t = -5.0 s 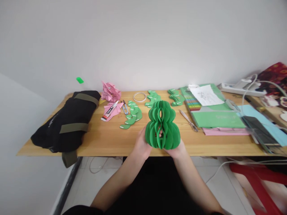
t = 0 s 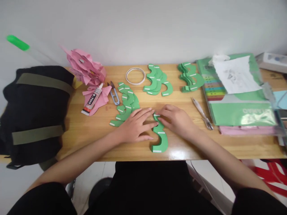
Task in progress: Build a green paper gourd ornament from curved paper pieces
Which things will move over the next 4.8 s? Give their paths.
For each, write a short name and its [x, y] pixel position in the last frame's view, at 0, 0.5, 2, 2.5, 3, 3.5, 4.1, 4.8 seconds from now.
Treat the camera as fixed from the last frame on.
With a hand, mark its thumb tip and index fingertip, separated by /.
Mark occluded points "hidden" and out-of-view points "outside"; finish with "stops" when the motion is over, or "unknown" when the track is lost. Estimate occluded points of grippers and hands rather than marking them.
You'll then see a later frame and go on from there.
left hand: [154, 138]/[158, 125] [151, 134]/[154, 125] [149, 166]/[153, 152] stops
right hand: [160, 117]/[156, 116] [164, 122]/[162, 119] [159, 156]/[154, 156] [157, 154]/[154, 154] [158, 154]/[154, 155] [158, 154]/[153, 155] [157, 154]/[154, 154] [159, 153]/[154, 152]

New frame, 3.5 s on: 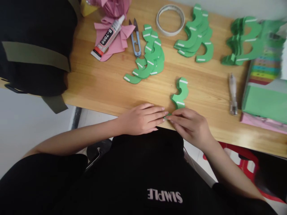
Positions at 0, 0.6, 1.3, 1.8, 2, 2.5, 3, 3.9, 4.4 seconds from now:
right hand: [173, 121]/[166, 121] [172, 120]/[168, 120] [173, 121]/[168, 119] [171, 122]/[167, 120] [171, 122]/[168, 120] [172, 121]/[167, 120] [172, 119]/[163, 120] [166, 117]/[165, 120] [177, 119]/[176, 120]

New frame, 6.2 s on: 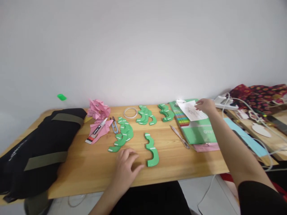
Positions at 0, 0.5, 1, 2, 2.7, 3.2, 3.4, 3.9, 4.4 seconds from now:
curved green paper piece: [123, 136] [123, 136] [125, 133] [154, 156] [156, 158] [156, 148] [155, 148] stops
left hand: [139, 163]/[138, 157] [122, 145]/[121, 140] [121, 144]/[122, 141] [149, 176]/[150, 170] [148, 175]/[150, 172] [150, 168]/[148, 159] stops
right hand: [192, 105]/[193, 104] [192, 105]/[195, 105] [192, 104]/[192, 105] [152, 162]/[154, 162] [158, 167]/[160, 163] [157, 155]/[159, 153] [155, 154]/[158, 152] [155, 154]/[156, 152] [154, 154]/[155, 152]

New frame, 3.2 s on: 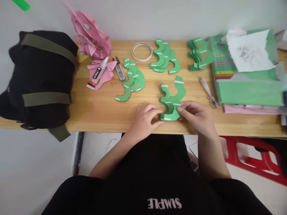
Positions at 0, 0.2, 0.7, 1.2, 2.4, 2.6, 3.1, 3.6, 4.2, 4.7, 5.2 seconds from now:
curved green paper piece: [175, 103] [173, 103] [171, 103] [170, 103] [167, 101] stops
left hand: [163, 121]/[162, 113] [162, 120]/[162, 114] [163, 120]/[162, 114] [162, 119]/[162, 114] [161, 116]/[160, 115] stops
right hand: [177, 109]/[179, 108] [173, 109]/[176, 107] [172, 109]/[174, 107] [171, 108]/[172, 107] [169, 102]/[171, 105] [170, 103]/[171, 106] [170, 103]/[171, 106] [169, 102]/[171, 108] stops

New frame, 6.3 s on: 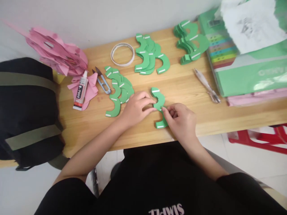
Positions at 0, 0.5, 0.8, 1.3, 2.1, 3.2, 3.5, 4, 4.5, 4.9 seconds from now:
curved green paper piece: [161, 109] [162, 109] [161, 109] [161, 109] [162, 109] [164, 137] [160, 134] [158, 133] [159, 136] [160, 137]
left hand: [157, 108]/[155, 104] [157, 109]/[156, 104] [156, 108]/[155, 105] [157, 109]/[156, 104] [157, 110]/[157, 103] [165, 129]/[167, 127] [161, 123]/[163, 123] [157, 117]/[159, 119] [159, 118]/[159, 122] [160, 118]/[159, 122]
right hand: [164, 108]/[167, 114] [162, 122]/[165, 113] [158, 123]/[164, 112] [157, 122]/[164, 112] [158, 143]/[158, 125] [181, 123]/[171, 124] [168, 109]/[163, 110] [164, 110]/[162, 113] stops

